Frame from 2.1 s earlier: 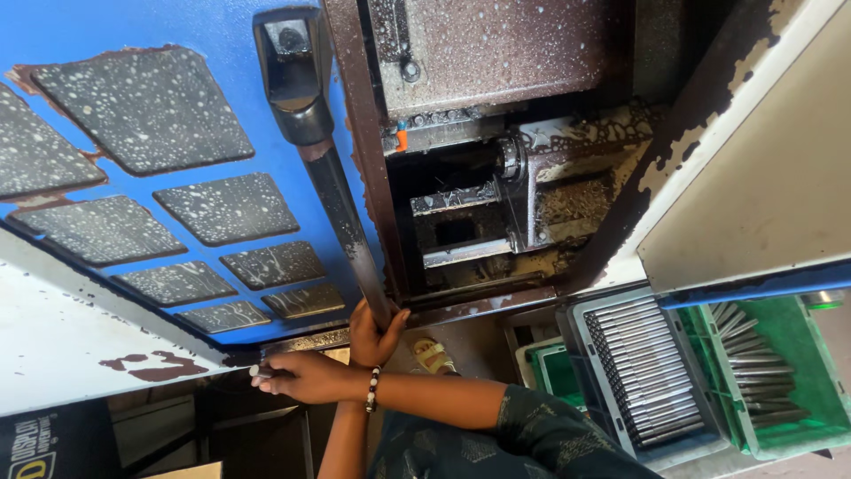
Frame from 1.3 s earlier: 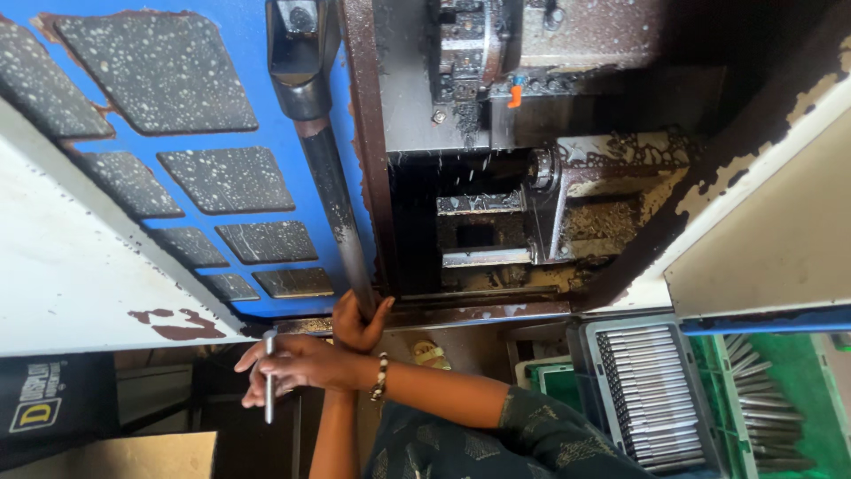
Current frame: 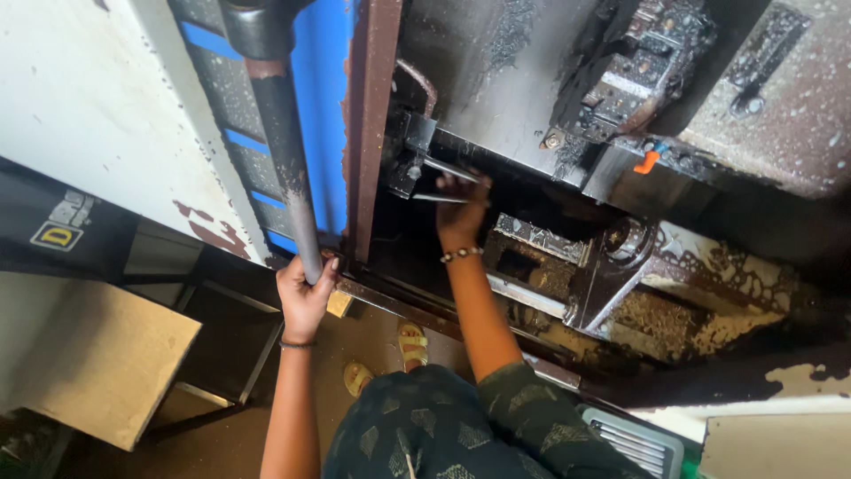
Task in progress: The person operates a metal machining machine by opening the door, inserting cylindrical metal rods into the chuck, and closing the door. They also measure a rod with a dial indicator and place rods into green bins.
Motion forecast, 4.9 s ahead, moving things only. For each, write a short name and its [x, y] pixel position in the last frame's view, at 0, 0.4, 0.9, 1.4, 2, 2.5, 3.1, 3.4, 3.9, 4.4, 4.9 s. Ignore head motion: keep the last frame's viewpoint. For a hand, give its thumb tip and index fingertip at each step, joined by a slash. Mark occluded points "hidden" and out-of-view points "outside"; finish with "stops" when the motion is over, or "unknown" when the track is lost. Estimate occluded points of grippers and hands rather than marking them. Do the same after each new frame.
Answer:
blue sliding machine door with windows: [293, 140] [296, 155] [302, 151] [315, 148] [308, 161] [267, 190] [316, 289] [363, 264] [440, 311] stops
steel rod: [443, 198] [448, 204] [432, 201] [442, 165] [422, 181] [422, 181] [422, 181] hidden hidden hidden hidden
steel rod: [449, 169] [452, 174] [447, 167] [442, 195] [455, 243] outside outside outside outside outside outside
left hand: [335, 256]/[332, 258] [342, 256]/[339, 261] [345, 255]/[341, 259] [344, 261]/[340, 264] [338, 270]/[333, 269] [307, 316]/[293, 314] [368, 402]/[323, 357] [473, 420]/[414, 381] outside outside outside
right hand: [491, 162]/[472, 158] [495, 163]/[462, 172] [451, 136]/[447, 153] [417, 185]/[458, 168] [439, 213]/[456, 200] [577, 468]/[562, 442] outside outside outside outside outside

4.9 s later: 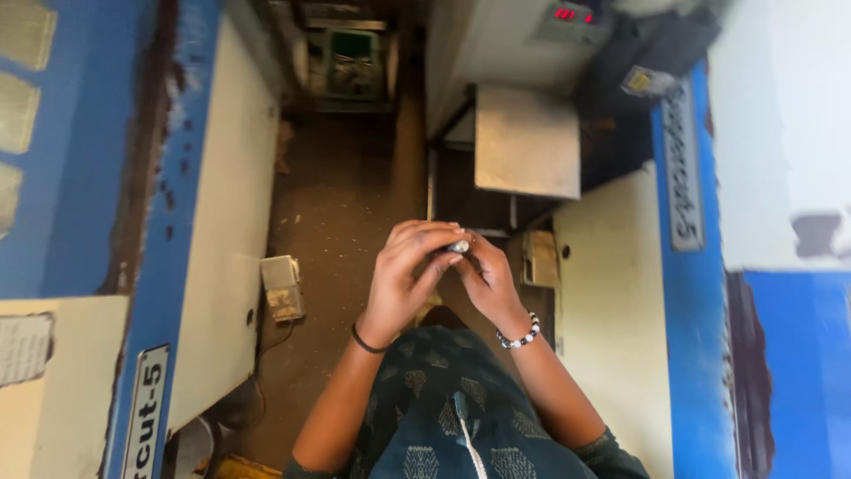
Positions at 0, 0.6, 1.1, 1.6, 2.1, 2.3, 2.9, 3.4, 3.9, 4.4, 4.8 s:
blue sliding machine door with windows: [66, 146] [66, 146] [66, 146] [66, 146] [66, 146] [66, 146] [70, 109] outside outside outside [26, 406]
steel rod: [457, 247] [397, 18] outside outside outside outside outside outside [104, 101] [54, 122] [102, 143]
steel rod: hidden hidden hidden outside outside outside outside outside outside [25, 104] outside
left hand: [457, 255]/[461, 236] [394, 6]/outside outside outside outside outside outside outside [124, 94]/[103, 76] [42, 130]/[5, 116] [92, 156]/[68, 138]
right hand: [453, 256]/[450, 243] [403, 56]/[391, 38] outside outside outside outside outside outside [160, 17]/[134, 5] outside outside

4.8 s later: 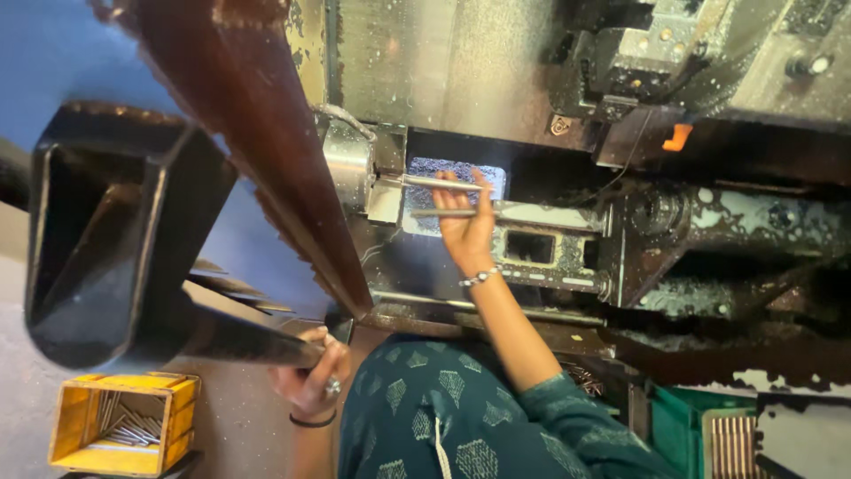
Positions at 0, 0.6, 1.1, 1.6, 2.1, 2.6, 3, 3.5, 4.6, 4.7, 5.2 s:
blue sliding machine door with windows: [179, 206] [163, 240] [162, 240] [159, 228] [184, 216] [246, 234] [343, 240] [435, 269] [560, 280] [560, 280] hidden
steel rod: [338, 366] [340, 369] [341, 365] [335, 369] [326, 367] [298, 352] [374, 331] [499, 350] [530, 379] [530, 397] outside
steel rod: [449, 213] [424, 180] [411, 176] [403, 172] [391, 183] [391, 183] hidden hidden hidden hidden hidden
steel rod: [443, 184] [439, 202] [436, 216] [421, 208] [429, 216] [525, 364] outside outside outside outside outside
left hand: [337, 340]/[338, 345] [335, 356]/[328, 337] [342, 347]/[340, 353] [340, 345]/[341, 357] [326, 337]/[327, 348] [304, 319]/[297, 322] [390, 301]/[386, 301] [522, 322]/[532, 325] [554, 386]/[552, 376] [550, 408]/[550, 400] outside
right hand: [490, 184]/[471, 173] [455, 161]/[435, 176] [414, 204]/[446, 183] [381, 224]/[432, 185] [401, 224]/[433, 199] [525, 375]/[524, 358] outside/[737, 478] outside outside outside outside

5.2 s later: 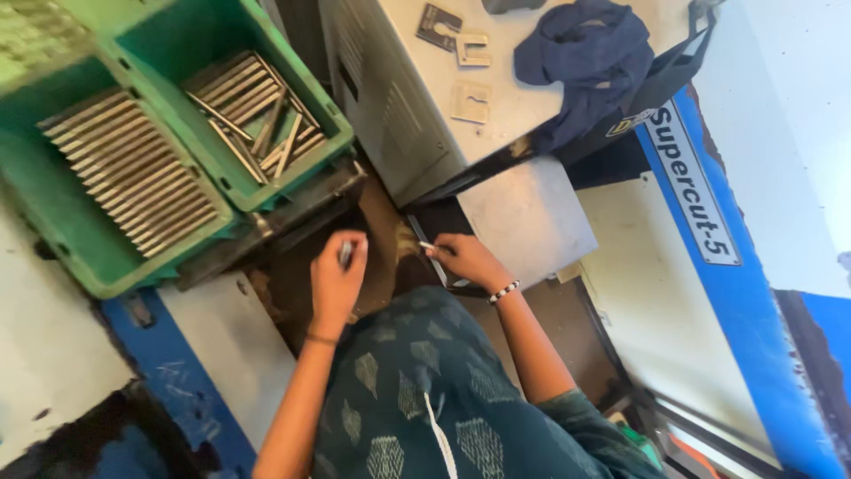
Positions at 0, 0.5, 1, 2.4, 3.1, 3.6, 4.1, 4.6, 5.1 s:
steel rod: [346, 253] [410, 99] [424, 151] [491, 115] [477, 124] [485, 103] [357, 158] [234, 243] [211, 217]
steel rod: [431, 247] [513, 168] [539, 123] [548, 121] [523, 134] [554, 85] [343, 96] [111, 113] hidden
square slotted metal gauge plate: [469, 102] [476, 98] [467, 117] [541, 91] [518, 120] [494, 104] [490, 99] [486, 93] [486, 93]
left hand: [367, 245]/[361, 241] [458, 107]/[410, 101] [450, 131]/[444, 142] [520, 95]/[521, 88] [502, 122]/[505, 113] [487, 112]/[476, 99] [367, 150]/[367, 149] [238, 228]/[239, 222] [165, 207]/[204, 208]
right hand: [430, 256]/[437, 256] [503, 165]/[497, 173] [540, 123]/[518, 129] [561, 114]/[530, 128] [535, 136]/[525, 146] [536, 99]/[537, 99] [358, 108]/[339, 91] [104, 128]/[83, 123] [205, 168]/[186, 160]

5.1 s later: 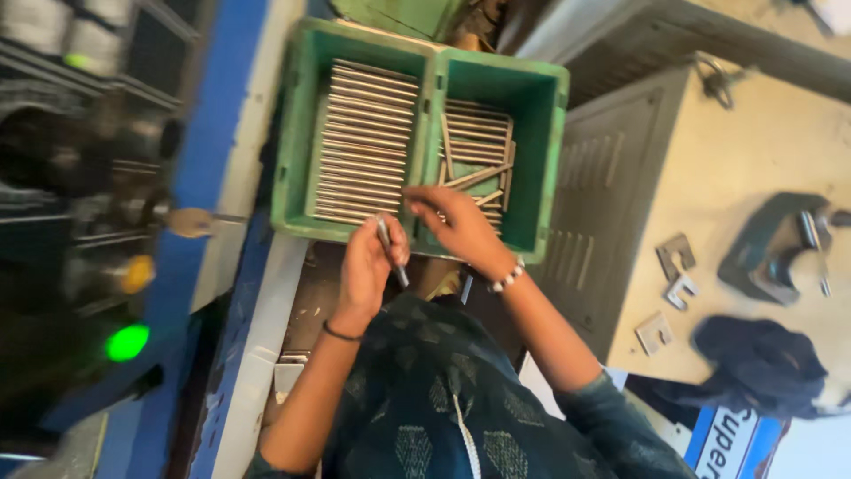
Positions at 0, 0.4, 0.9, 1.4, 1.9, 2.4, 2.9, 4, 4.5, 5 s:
steel rod: [391, 253] [516, 274] [612, 295] [813, 278] [814, 278] [820, 266] [808, 271] [814, 258] [813, 261] [798, 298]
left hand: [369, 219]/[392, 240] [533, 267]/[539, 279] [557, 266]/[555, 264] [613, 288]/[613, 287] [605, 280]/[604, 281] [608, 285]/[608, 285] [608, 288]/[609, 288] [646, 311]/[670, 294] [625, 295]/[655, 288] [636, 299]/[651, 290]
right hand: [415, 210]/[407, 191] [498, 297]/[508, 282] [603, 306]/[594, 296] [781, 278]/[801, 270] [779, 280]/[806, 275] [781, 267]/[825, 262] [772, 271]/[810, 267] [779, 259]/[811, 256] [779, 261]/[813, 257] [802, 308]/[818, 308]

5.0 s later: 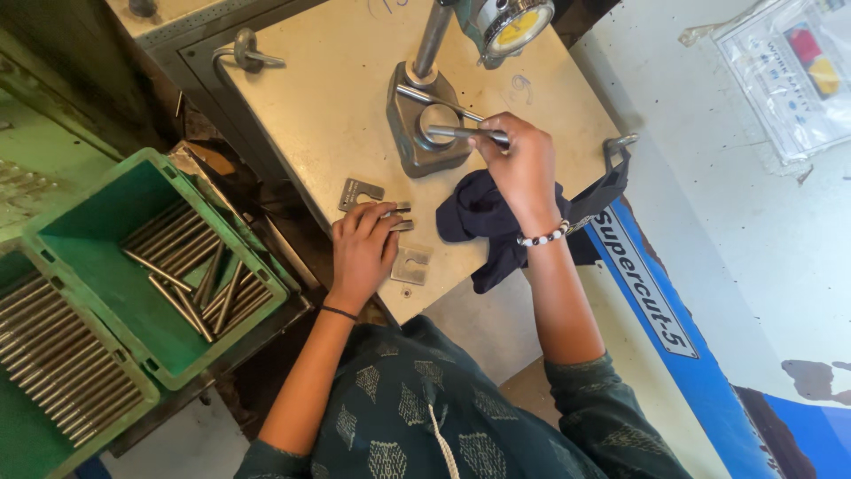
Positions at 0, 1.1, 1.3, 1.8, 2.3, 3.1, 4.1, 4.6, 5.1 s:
steel rod: [465, 133] [464, 105] [464, 99] [462, 96] [460, 107] [457, 92] stops
right hand: [475, 138]/[483, 128] [445, 125]/[454, 114] [443, 121]/[454, 110] [443, 118]/[453, 108] [443, 128]/[452, 118] [437, 116]/[448, 105] [440, 118]/[451, 107] stops

